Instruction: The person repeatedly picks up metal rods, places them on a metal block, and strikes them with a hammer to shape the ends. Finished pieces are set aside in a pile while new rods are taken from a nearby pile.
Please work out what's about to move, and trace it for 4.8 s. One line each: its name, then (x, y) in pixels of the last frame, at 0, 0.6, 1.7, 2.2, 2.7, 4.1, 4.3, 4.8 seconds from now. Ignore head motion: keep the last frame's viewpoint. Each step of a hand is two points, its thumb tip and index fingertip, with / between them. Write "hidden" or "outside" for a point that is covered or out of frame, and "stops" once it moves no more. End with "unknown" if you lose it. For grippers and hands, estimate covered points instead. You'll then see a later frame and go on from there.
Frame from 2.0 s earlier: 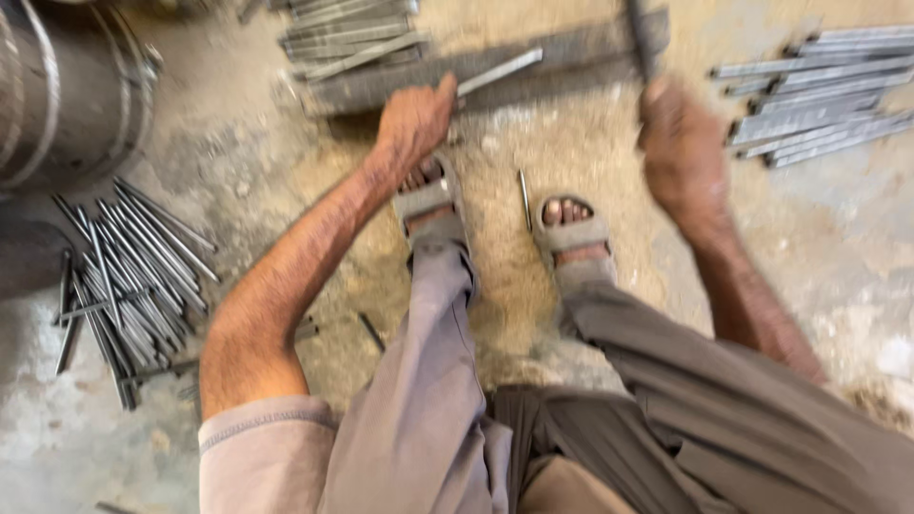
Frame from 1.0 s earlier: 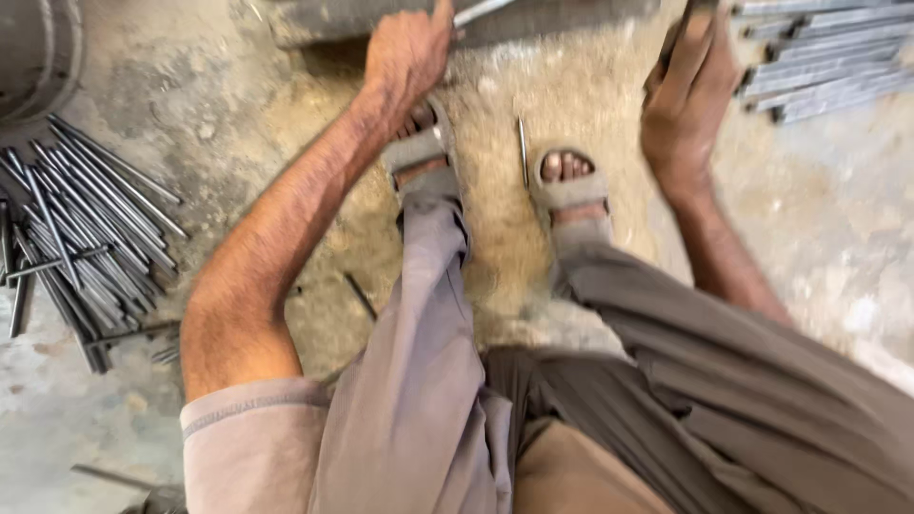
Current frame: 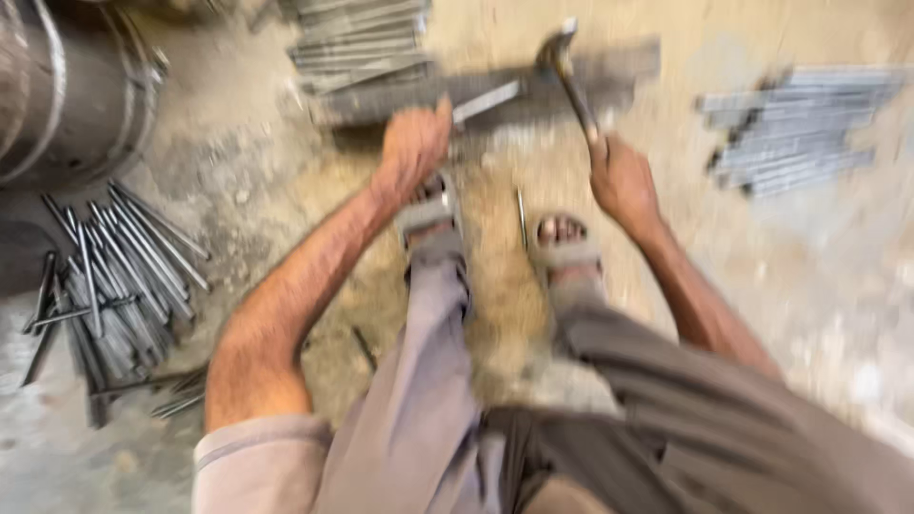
claw hammer: (577, 97) (591, 132) (574, 128) (576, 133) (578, 110) (594, 119) stops
steel rod: (480, 104) (458, 182) (494, 114) (494, 112) (489, 116) hidden hidden hidden
left hand: (456, 115)/(440, 104) (447, 173)/(437, 175) (461, 140)/(451, 134) (460, 134)/(457, 117) (457, 146)/(444, 144) (249, 166)/(219, 161) (214, 225)/(178, 235) (194, 272)/(164, 283)
right hand: (589, 139)/(591, 160) (598, 172)/(600, 186) (587, 161)/(593, 176) (603, 162)/(608, 168) (590, 148)/(599, 162) (605, 163)/(607, 184) (610, 168)/(613, 184) (606, 159)/(610, 182)

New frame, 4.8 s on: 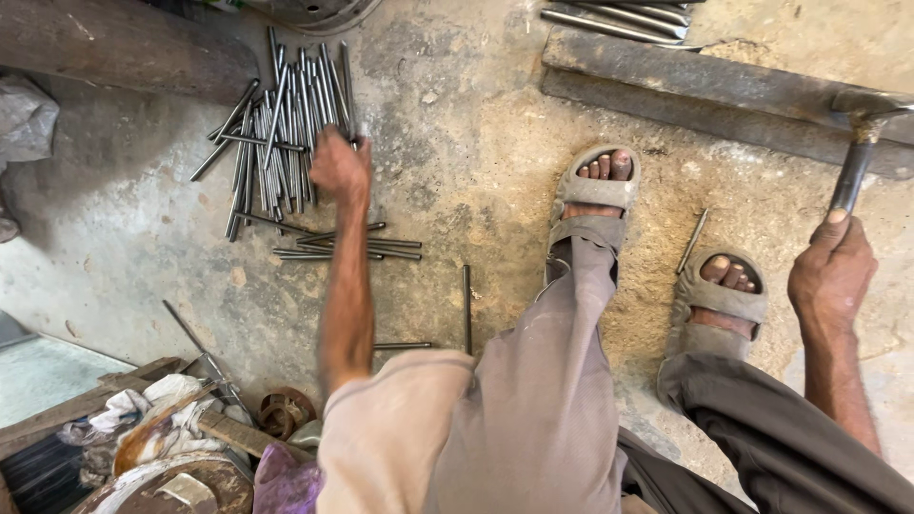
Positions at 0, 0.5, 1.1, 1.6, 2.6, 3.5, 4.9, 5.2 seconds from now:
claw hammer: (853, 171) (843, 168) (855, 166) (863, 180) outside (828, 178) outside outside
steel rod: (348, 94) (394, 228) (678, 106) (722, 99) (731, 99) (723, 101) (732, 101) (725, 101)
left hand: (356, 150)/(330, 149) (375, 217)/(369, 208) (643, 146)/(632, 138) (684, 116)/(665, 104) (673, 124)/(663, 110) (683, 111)/(666, 89) (681, 110)/(655, 111) (674, 109)/(646, 113)
right hand: (836, 217)/(819, 244) (827, 208)/(809, 233) (852, 213)/(816, 243) (859, 232)/(822, 258) (901, 213)/(896, 216) (822, 222)/(805, 242) outside (905, 198)/(859, 215)

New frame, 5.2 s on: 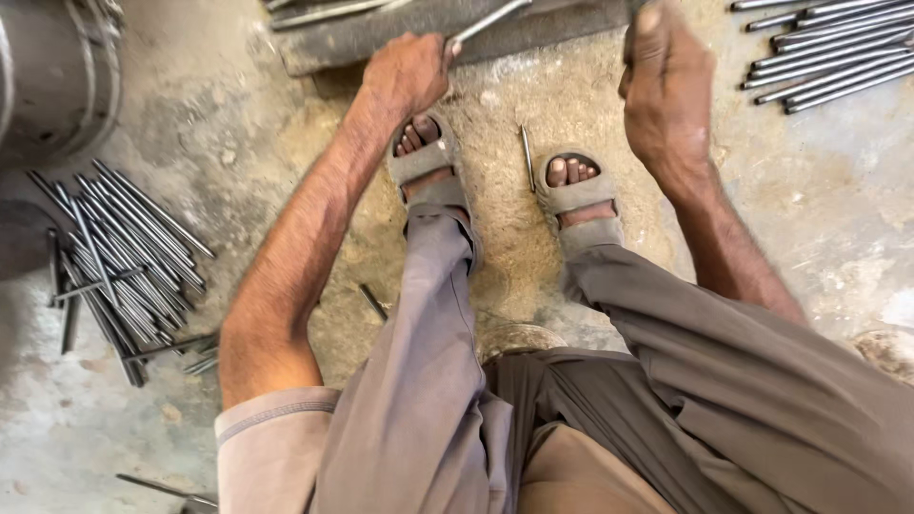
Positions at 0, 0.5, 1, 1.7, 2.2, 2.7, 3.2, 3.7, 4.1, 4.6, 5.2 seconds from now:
claw hammer: (638, 11) (577, 24) (572, 41) (583, 38) (593, 48) (594, 5) (583, 36) (572, 45) (596, 21) outside outside
steel rod: (486, 21) (473, 50) (470, 106) (488, 15) (493, 16) (495, 14) (491, 43) (458, 128) (493, 17) (495, 21) (495, 24)
left hand: (449, 51)/(432, 65) (458, 81)/(440, 81) (453, 95)/(445, 97) (460, 40)/(433, 57) (468, 37)/(444, 50) (474, 33)/(444, 49) (472, 76)/(452, 90) (450, 124)/(453, 119) (468, 65)/(446, 89) (478, 39)/(446, 70) (480, 65)/(455, 87)
right hand: (641, 42)/(628, 70) (591, 67)/(596, 84) (586, 80)/(590, 100) (597, 79)/(606, 94) (610, 80)/(616, 91) (610, 50)/(617, 65) (598, 75)/(605, 93) (587, 84)/(594, 101) (612, 69)/(614, 92) (639, 48)/(631, 77) (639, 54)/(632, 79)

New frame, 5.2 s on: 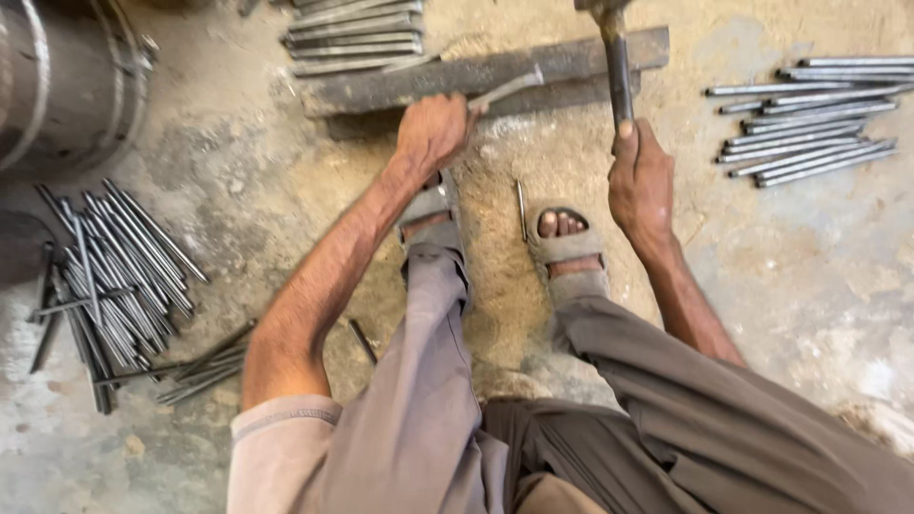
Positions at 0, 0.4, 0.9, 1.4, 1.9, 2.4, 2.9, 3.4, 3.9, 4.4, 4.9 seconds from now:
claw hammer: (618, 74) (597, 113) (604, 112) (617, 120) (623, 122) (612, 104) (621, 121) (594, 104) (610, 109) (599, 97) (614, 107)
steel rod: (500, 91) (462, 174) (360, 6) (351, 19) stops
steel rod: (154, 228) (154, 228) (154, 228) (154, 228) (169, 233) (392, 156) (518, 94) (504, 83) stops
left hand: (484, 125)/(459, 141) (441, 160)/(440, 161) (369, 50)/(330, 30) (236, 159)/(208, 152) (217, 265)/(201, 281) (377, 212)/(390, 204) (472, 120)/(462, 109) (463, 109)/(452, 107) (465, 105)/(448, 108) (468, 110)/(458, 101) (467, 117)/(453, 99)
right hand: (627, 127)/(621, 149) (608, 152)/(611, 166) (612, 149)/(616, 167) (626, 154)/(625, 176) (629, 150)/(630, 177) (623, 145)/(615, 174) (631, 157)/(621, 185) (607, 140)/(605, 164) (630, 131)/(637, 123) (613, 138)/(618, 140) (623, 150)/(622, 173)

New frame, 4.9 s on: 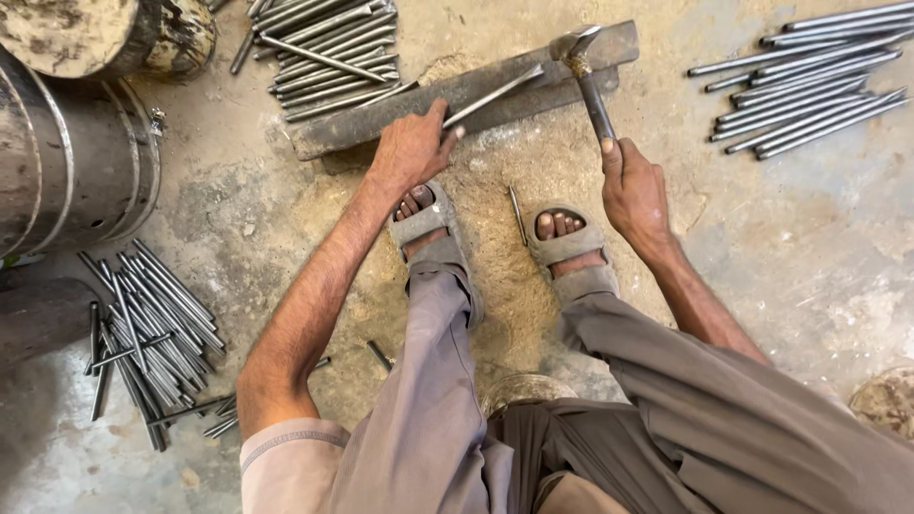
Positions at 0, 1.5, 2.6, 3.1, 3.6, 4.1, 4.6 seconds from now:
claw hammer: (593, 103) (602, 75) (569, 81) (576, 81) (576, 87) (546, 104) (543, 107)
steel rod: (490, 97) (465, 166) (472, 93) (473, 99) (471, 98) (458, 173) (458, 198)
left hand: (453, 133)/(438, 118) (449, 162)/(442, 153) (432, 121)/(421, 124) (435, 116)/(424, 117) (427, 124)/(417, 124) (445, 169)/(435, 172) (454, 204)/(442, 203)
right hand: (608, 144)/(612, 166) (618, 118)/(616, 144) (602, 117)/(600, 144) (600, 126)/(600, 142) (583, 127)/(590, 145) (559, 135)/(571, 157) (558, 137)/(567, 161)

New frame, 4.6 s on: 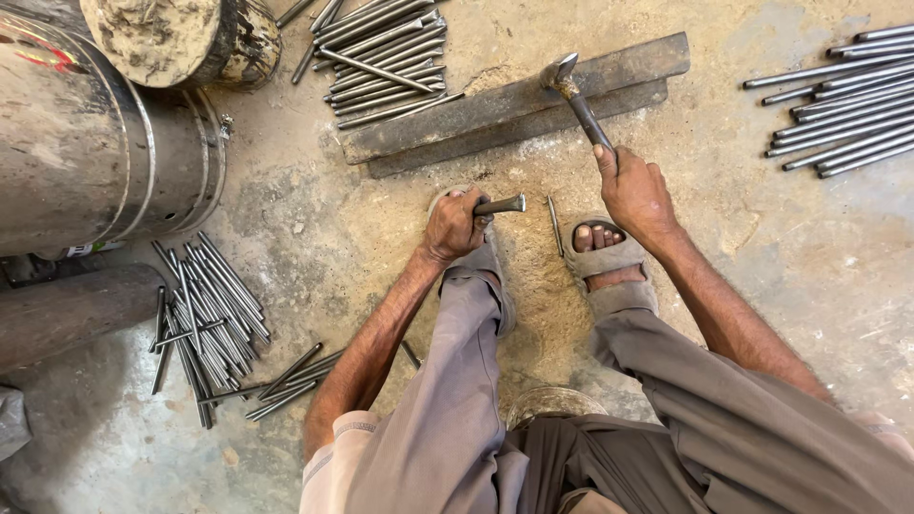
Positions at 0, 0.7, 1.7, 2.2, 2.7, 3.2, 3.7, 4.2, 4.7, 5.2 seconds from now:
claw hammer: (587, 119) (618, 108) (622, 112) (630, 125) (633, 121) (652, 117) (659, 129) (666, 141) (648, 130) (629, 118)
steel rod: (497, 206) (529, 132) (518, 128) (475, 199) (389, 44) (381, 75) stops
steel rod: hidden hidden hidden (227, 270) (227, 270) (227, 270) (227, 270) (229, 275) (325, 326) (401, 240)
left hand: (492, 212)/(481, 211) (498, 168)/(502, 192) (489, 169)/(487, 175) (447, 178)/(453, 172) (374, 81)/(335, 41) (290, 242)/(270, 240) (272, 296)/(252, 309) (257, 302)/(225, 312) (307, 326)/(296, 324) (427, 242)/(428, 238)
right hand: (600, 148)/(610, 172) (631, 143)/(642, 169) (640, 144)/(647, 162) (642, 156)/(650, 173) (644, 154)/(654, 173) (668, 161)/(674, 182) (666, 156)/(672, 166) (667, 161)/(674, 175) unknown

